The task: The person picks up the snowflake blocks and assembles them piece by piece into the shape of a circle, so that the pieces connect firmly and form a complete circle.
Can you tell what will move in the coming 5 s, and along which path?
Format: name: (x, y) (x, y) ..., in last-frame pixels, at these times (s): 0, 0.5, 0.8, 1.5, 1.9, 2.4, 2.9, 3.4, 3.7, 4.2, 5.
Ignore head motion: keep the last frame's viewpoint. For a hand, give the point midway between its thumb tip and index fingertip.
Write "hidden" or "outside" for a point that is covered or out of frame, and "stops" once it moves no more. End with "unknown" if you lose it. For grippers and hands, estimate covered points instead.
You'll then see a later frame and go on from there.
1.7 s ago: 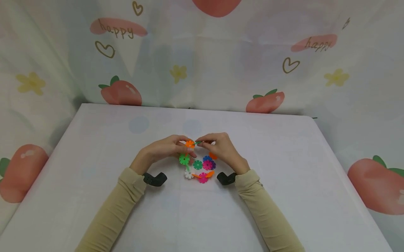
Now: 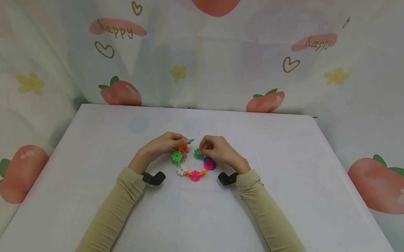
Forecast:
multicolored snowflake block chain: (177, 157) (178, 158) (179, 158) (177, 161) (175, 162) (174, 162) (177, 162) (181, 163) (182, 165) stops
teal green snowflake block: (198, 153) (199, 142) (200, 142) (197, 144) (195, 144) (192, 141) (188, 137) (187, 137) (191, 139) stops
orange snowflake block: (214, 155) (214, 155) (214, 155) (214, 155) (214, 155) (214, 155) (214, 155) (214, 153) (215, 149) (209, 145) (201, 142)
right hand: (207, 152) (209, 140) (208, 139) (205, 140) (205, 139) (216, 140) (222, 147) (223, 152) (222, 150) (218, 144) (210, 143)

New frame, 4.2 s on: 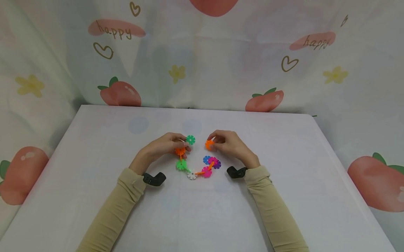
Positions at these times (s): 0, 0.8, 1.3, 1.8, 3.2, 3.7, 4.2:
multicolored snowflake block chain: (182, 165) (182, 166) (183, 168) (179, 168) (179, 174) (183, 174) (183, 174)
teal green snowflake block: (191, 140) (192, 142) (191, 143) (190, 145) (182, 146) stops
orange snowflake block: (209, 145) (201, 142) (199, 143) (197, 144) (188, 143) stops
pink snowflake block: (213, 162) (213, 162) (213, 162) (213, 162) (213, 162) (213, 160) (211, 153)
right hand: (217, 144) (209, 143) (208, 144) (207, 146) (216, 151) (220, 159) (219, 152)

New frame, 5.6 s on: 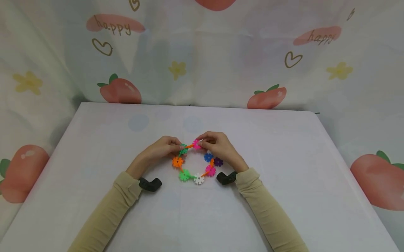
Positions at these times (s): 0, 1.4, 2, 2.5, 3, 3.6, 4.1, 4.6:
teal green snowflake block: (183, 149) (183, 151) (180, 155) (177, 157) stops
orange snowflake block: (190, 146) (189, 149) (186, 150) (184, 151) stops
pink snowflake block: (197, 145) (196, 148) (191, 149) stops
blue snowflake block: (208, 157) (208, 157) (208, 157) (209, 156) (206, 152) (198, 151) (196, 149) (194, 150)
right hand: (206, 142) (204, 144) (217, 153) (219, 157) (216, 153) (208, 152) (206, 151) (204, 151)

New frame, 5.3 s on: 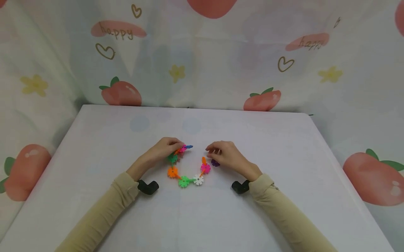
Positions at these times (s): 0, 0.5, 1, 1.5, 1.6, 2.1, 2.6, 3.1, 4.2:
multicolored snowflake block chain: (184, 182) (187, 183) (194, 185) stops
teal green snowflake block: (173, 159) (174, 161) (177, 164) (173, 165) (172, 166) (172, 167) (173, 167) (172, 168) (172, 172)
orange snowflake block: (177, 152) (179, 154) (180, 156) (176, 157) (176, 158) (176, 159) (177, 159) (174, 160) hidden
pink snowflake block: (182, 149) (184, 150) (185, 152) (181, 154) (181, 155) (181, 156) (182, 156) (178, 157) hidden
blue snowflake block: (189, 147) (190, 148) (191, 148) (186, 149) (187, 150) (187, 151) (187, 151) (184, 152) (184, 153)
purple snowflake block: (215, 163) (216, 162) (217, 158) (206, 148) (203, 148) (194, 150) (194, 150) (190, 151) (190, 153)
left hand: (192, 146) (193, 149) (193, 147) (191, 148) (191, 148) (192, 151) (193, 150) (191, 150) (197, 154)
right hand: (214, 154) (223, 162) (226, 159) (214, 148) (211, 148) (203, 148) (201, 149) (209, 153) (207, 157)

